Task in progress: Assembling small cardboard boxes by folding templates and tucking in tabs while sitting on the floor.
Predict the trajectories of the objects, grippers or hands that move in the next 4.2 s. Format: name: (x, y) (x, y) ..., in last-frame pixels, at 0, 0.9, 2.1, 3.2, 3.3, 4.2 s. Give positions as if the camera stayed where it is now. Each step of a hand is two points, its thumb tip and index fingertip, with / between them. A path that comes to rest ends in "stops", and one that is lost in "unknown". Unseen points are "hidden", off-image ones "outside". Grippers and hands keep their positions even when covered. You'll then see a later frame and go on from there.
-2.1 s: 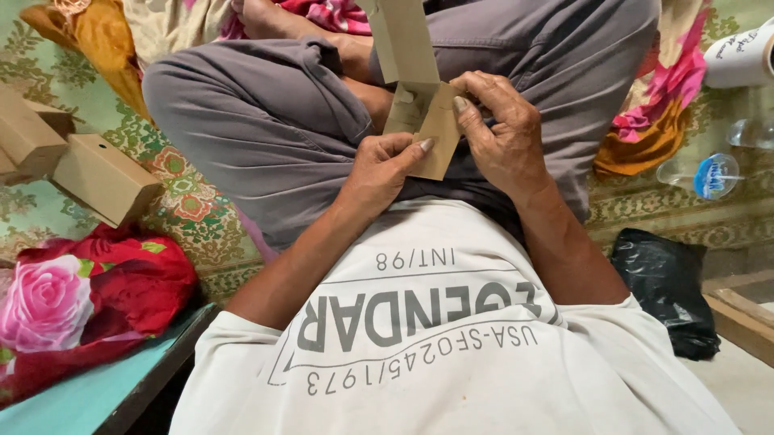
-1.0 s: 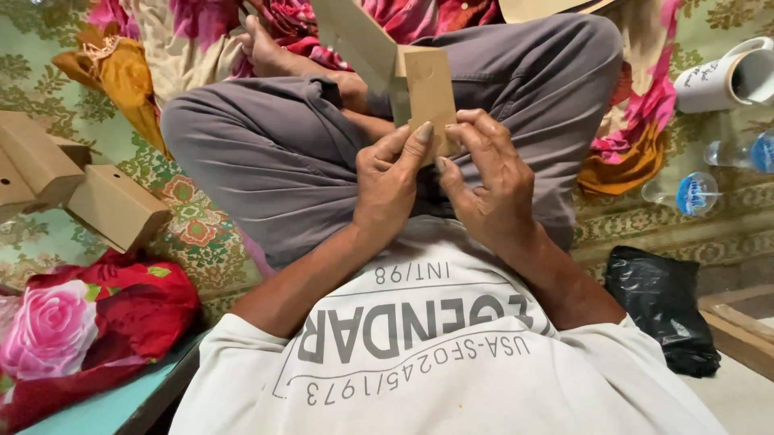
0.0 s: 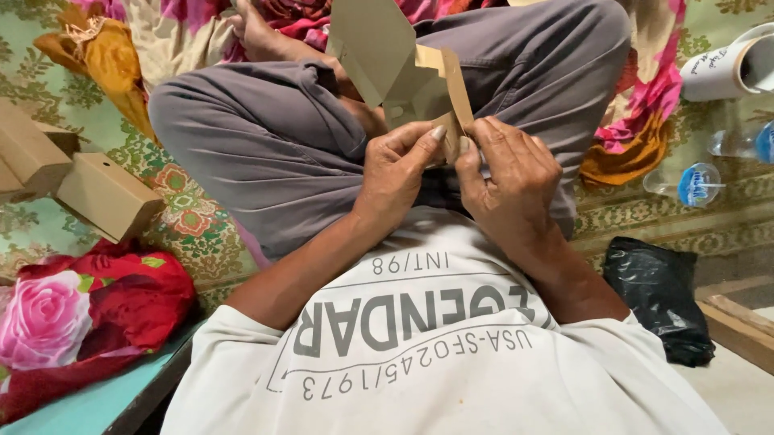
partly folded brown cardboard box: (414, 85) (406, 94) (402, 93) (399, 98) (400, 97) (383, 61)
left hand: (447, 126)/(453, 124) (439, 131)/(445, 127) (433, 124)/(440, 127) (427, 133)/(425, 156) (427, 132)/(423, 154) (423, 81)/(424, 94)
right hand: (467, 142)/(464, 128) (473, 130)/(471, 133) (452, 129)/(454, 135) (445, 136)/(447, 138) (448, 136)/(447, 137) (451, 67)/(451, 66)

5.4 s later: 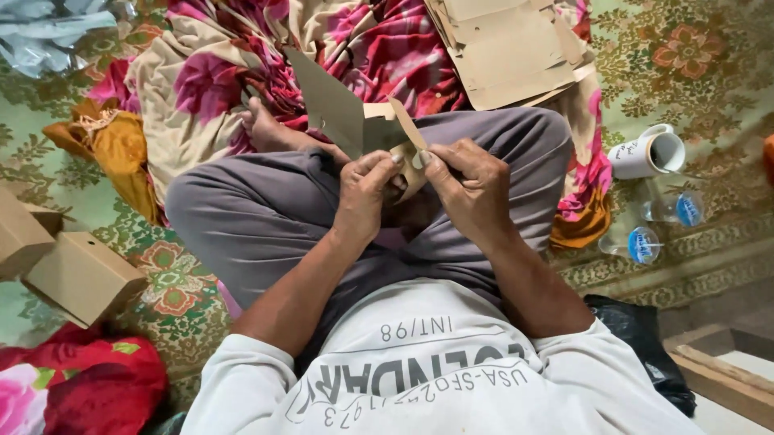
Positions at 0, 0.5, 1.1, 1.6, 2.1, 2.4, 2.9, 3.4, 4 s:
left hand: (402, 156)/(402, 170) (400, 158)/(403, 165) (401, 163)/(408, 165) (400, 161)/(404, 167) (400, 158)/(405, 164) (402, 160)/(408, 164) (403, 164)/(409, 168) (400, 164)/(406, 168) (406, 176)/(411, 166)

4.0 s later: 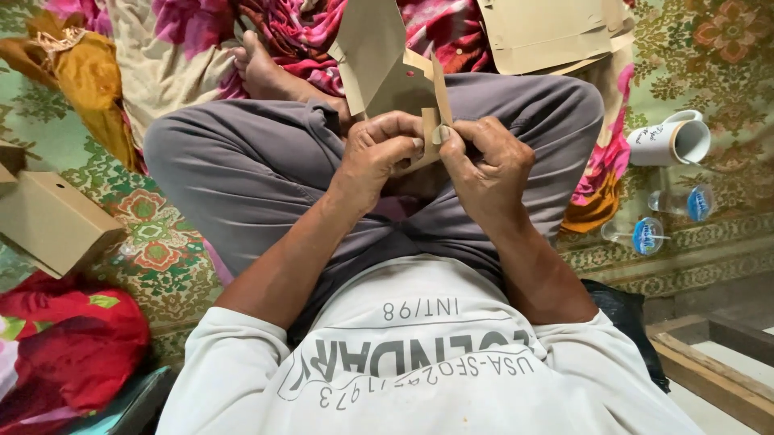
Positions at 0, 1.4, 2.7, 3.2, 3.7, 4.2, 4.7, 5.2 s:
left hand: (422, 143)/(428, 131) (444, 159)/(446, 140) (438, 145)/(424, 108) (430, 140)/(412, 100) (428, 142)/(413, 102) (420, 134)/(419, 95) (417, 131)/(425, 112) (420, 129)/(429, 115)
right hand: (447, 129)/(444, 135) (455, 124)/(453, 133) (452, 130)/(447, 118) (445, 120)/(443, 106) (444, 119)/(437, 100) (445, 118)/(443, 98) (441, 126)/(433, 112) (448, 128)/(443, 108)

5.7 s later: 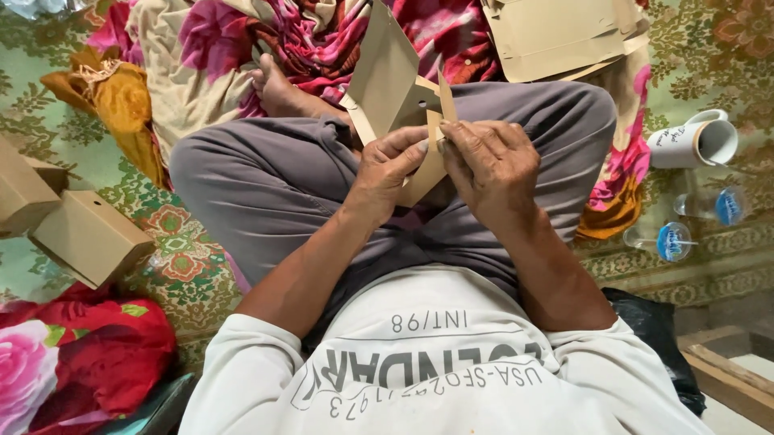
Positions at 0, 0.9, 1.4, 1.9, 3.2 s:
left hand: (429, 141)/(436, 130) (441, 150)/(448, 150) (449, 154)/(452, 157) (436, 160)/(439, 158) (431, 153)/(435, 143)
right hand: (445, 141)/(442, 124) (424, 168)/(446, 115) (430, 173)/(444, 115) (435, 158)/(451, 115) (426, 165)/(444, 131)

